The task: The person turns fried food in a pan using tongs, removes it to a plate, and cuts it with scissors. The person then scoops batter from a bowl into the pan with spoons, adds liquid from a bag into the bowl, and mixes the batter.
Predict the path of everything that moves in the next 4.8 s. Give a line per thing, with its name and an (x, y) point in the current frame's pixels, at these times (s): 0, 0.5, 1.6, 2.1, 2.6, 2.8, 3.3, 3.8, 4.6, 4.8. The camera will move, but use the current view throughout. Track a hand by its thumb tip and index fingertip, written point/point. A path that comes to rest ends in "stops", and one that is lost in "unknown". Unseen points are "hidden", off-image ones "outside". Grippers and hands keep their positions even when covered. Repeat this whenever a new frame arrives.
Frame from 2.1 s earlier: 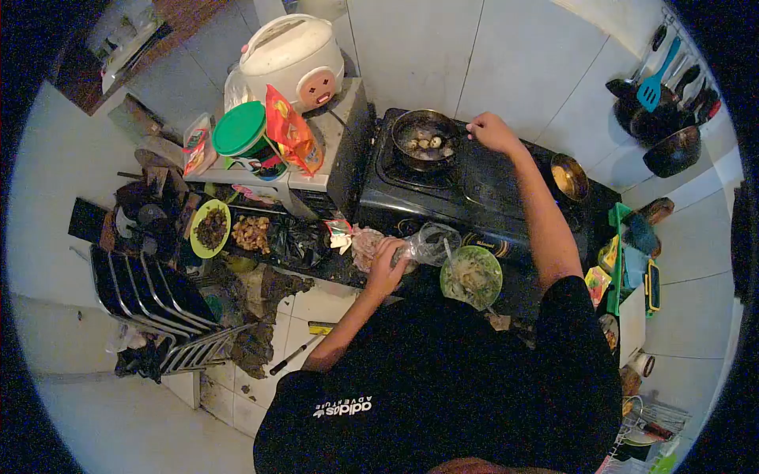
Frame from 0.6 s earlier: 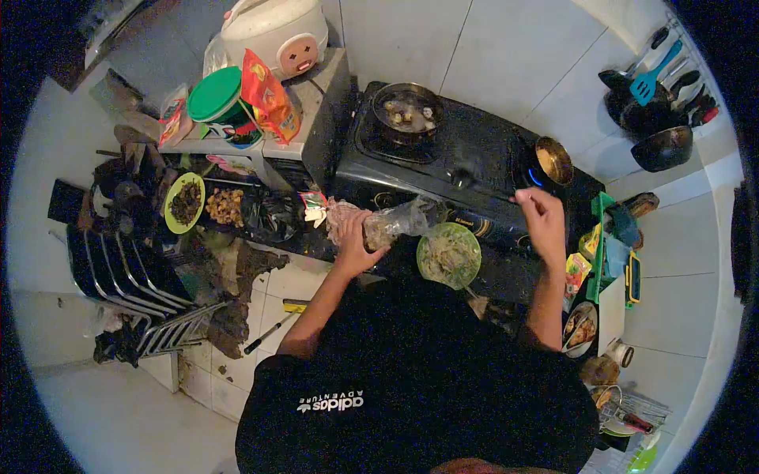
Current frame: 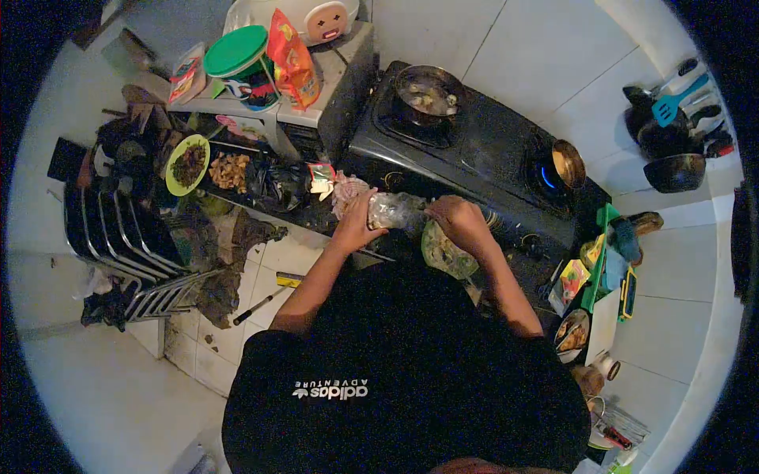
small metal ladle: (417, 210) (432, 205) (420, 199) (412, 202) (410, 211) (414, 211) (421, 212) (425, 215) (446, 212) (461, 208)
clear plastic bag of quail eggs: (395, 212) (405, 202) (397, 201) (398, 201) (398, 206) (402, 205) (401, 209) (405, 211) (412, 206) (416, 203)
left hand: (385, 230)/(375, 188) (398, 224)/(388, 185) (367, 216)/(369, 191) (364, 215)/(368, 194) (380, 215)/(371, 196) (381, 216)/(374, 196) (369, 217)/(369, 205) (374, 216)/(375, 206) (379, 218)/(379, 190) (398, 218)/(395, 186)
right hand: (435, 214)/(435, 209) (451, 205)/(453, 204) (428, 202)/(427, 195) (418, 200)/(424, 198) (418, 210)/(427, 210) (420, 210)/(428, 212) (426, 212)/(437, 216) (429, 214)/(433, 217) (467, 213)/(469, 229) (481, 209)/(477, 222)

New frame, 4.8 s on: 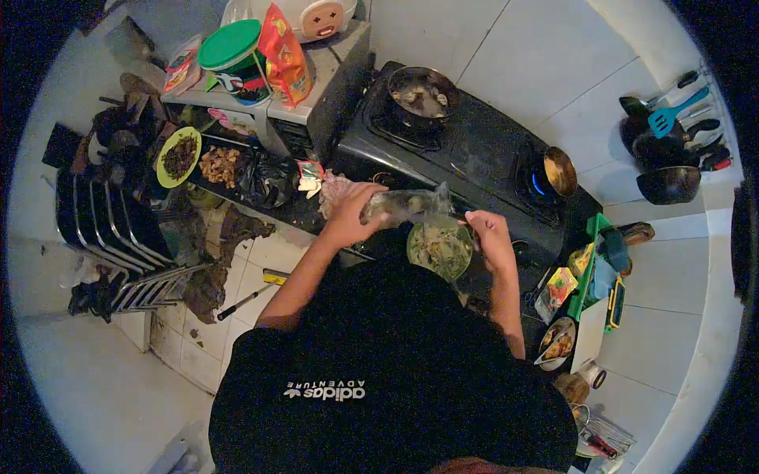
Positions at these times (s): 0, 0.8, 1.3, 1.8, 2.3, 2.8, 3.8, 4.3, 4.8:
small metal ladle: (448, 211) (482, 195) (479, 115) (459, 97) (457, 96) (462, 101) (514, 213) (541, 239) (535, 227)
metal tongs: (550, 345) (550, 345) (550, 345) (550, 345) (550, 345) (550, 345) (550, 345) (558, 343) (569, 349)
speckled quail egg: (415, 203) (454, 186) (449, 104) (431, 97) hidden hidden hidden hidden hidden
left hand: (384, 219)/(383, 186) (388, 191)/(388, 190) (383, 203)/(385, 192) (381, 207)/(384, 193) (385, 211)/(386, 190) (401, 194)/(405, 187) (510, 220)/(510, 225) (540, 255)/(535, 258) (539, 245)/(535, 252)
right hand: (468, 214)/(464, 226) (513, 200)/(507, 213) (506, 116)/(502, 126) (474, 89)/(475, 99) (467, 96)/(476, 98) (479, 111)/(475, 103) (525, 250)/(513, 245) (547, 342)/(560, 360) (568, 351)/(561, 369)

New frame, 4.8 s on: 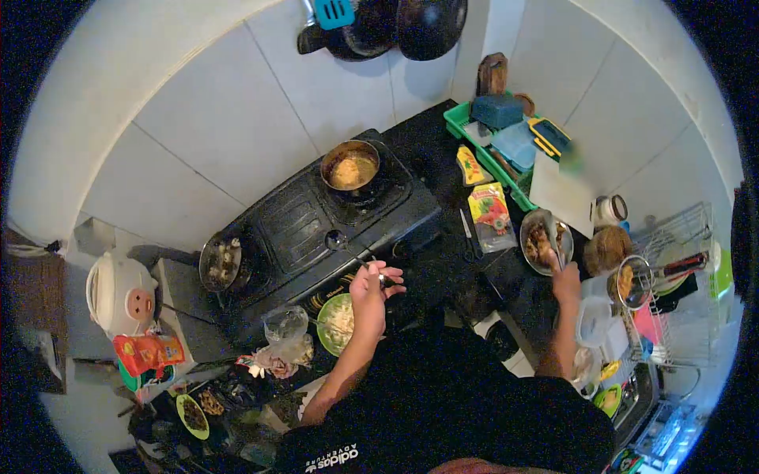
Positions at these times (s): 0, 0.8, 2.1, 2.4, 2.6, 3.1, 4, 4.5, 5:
small metal ladle: (356, 256) (324, 276) hidden (322, 284) (321, 285) (322, 282) (317, 284) stops
metal tongs: (550, 245) (360, 149) (371, 141) (368, 140) (367, 145) (365, 159) (369, 151) (372, 137) (363, 143)
left hand: (373, 264)/(386, 264) (341, 281)/(355, 278) unknown
right hand: (548, 253)/(566, 264) (392, 136)/(371, 126) (390, 143)/(390, 129) (387, 142)/(384, 126) (391, 144)/(383, 129) (387, 155)/(385, 141) (391, 151)/(392, 134) (395, 143)/(401, 123) (389, 130)/(388, 121)

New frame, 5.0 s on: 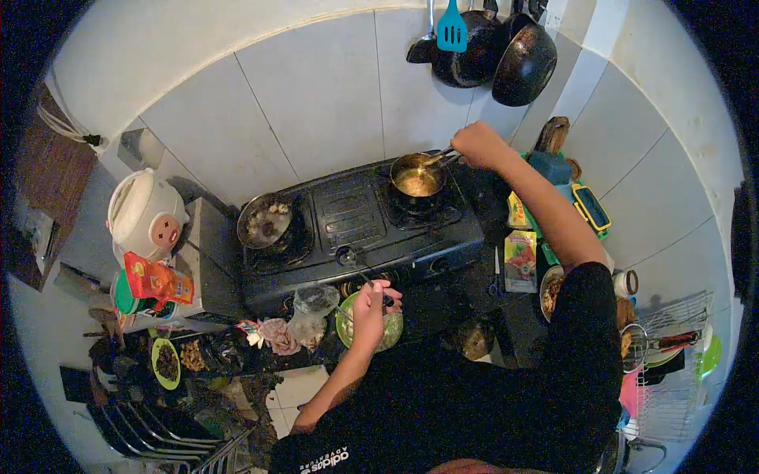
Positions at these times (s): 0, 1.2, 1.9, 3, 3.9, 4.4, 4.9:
metal tongs: (439, 159) (417, 162) (422, 160) (449, 167) (458, 164) (426, 158) (416, 161)
right hand: (466, 155)/(467, 147) (436, 153)/(436, 150) (441, 150)/(442, 146) (467, 175)/(467, 159) (480, 174)/(481, 158) (445, 154)/(445, 150) (432, 155)/(435, 151)

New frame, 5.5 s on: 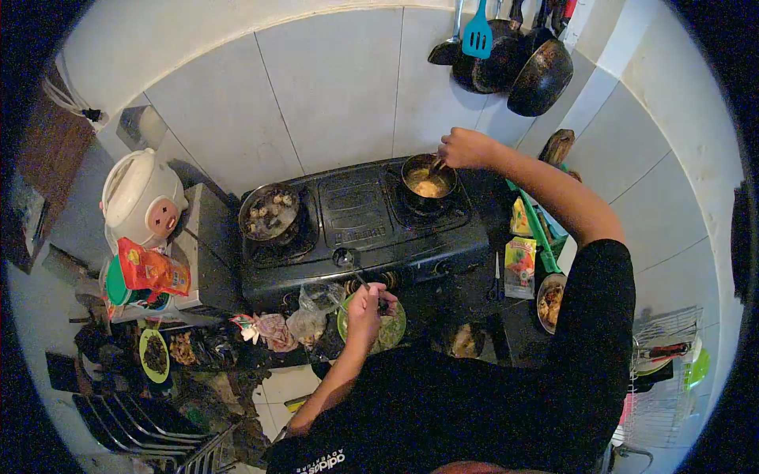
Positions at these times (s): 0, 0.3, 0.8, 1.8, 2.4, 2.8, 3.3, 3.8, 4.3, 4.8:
metal tongs: (438, 165) (443, 164) (464, 165) (443, 168) (442, 175) (453, 168) (463, 188) (465, 202) (466, 208) (469, 209)
right hand: (452, 161)/(455, 156) (467, 159)/(466, 153) (482, 179)/(490, 167) (444, 169)/(461, 162) (444, 171)/(459, 160) (461, 173)/(481, 174) (480, 191)/(491, 208) (483, 204)/(480, 220) (483, 215)/(480, 228) (484, 217)/(481, 231)

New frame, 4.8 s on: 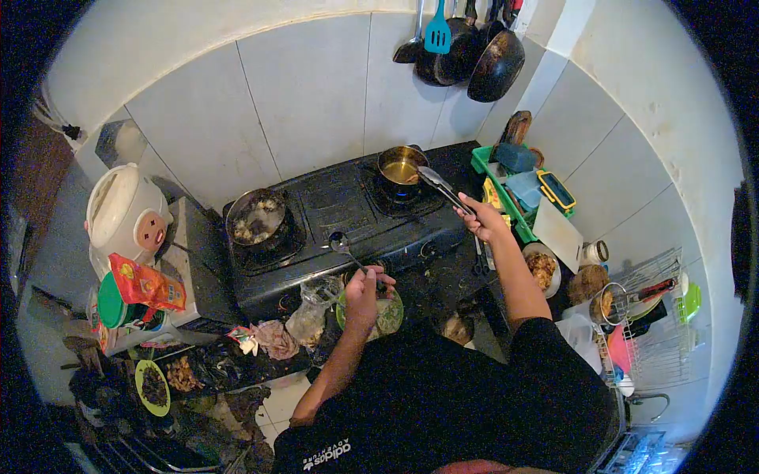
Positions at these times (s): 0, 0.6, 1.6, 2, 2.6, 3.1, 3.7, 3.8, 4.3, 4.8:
small metal ladle: (355, 260) (353, 261) (373, 255) (376, 253) (359, 255) (352, 257) (341, 262) stops
metal tongs: (446, 190) (453, 178) (561, 262) (562, 267) (503, 198) (445, 163) (424, 160) (423, 159) (430, 161) (428, 170)
left hand: (372, 269)/(382, 271) (371, 270)/(380, 271) (386, 265)/(393, 269) (389, 267)/(397, 272) (374, 266)/(385, 270) (367, 266)/(377, 269) (357, 270)/(367, 271) stops
right hand: (461, 194)/(460, 208) (469, 183)/(468, 195) (560, 276)/(572, 282) (559, 283)/(563, 291) (516, 218)/(518, 222) (461, 167)/(475, 178) (428, 158)/(447, 162) (428, 157)/(446, 162) (442, 162)/(461, 171) (445, 174)/(461, 187)

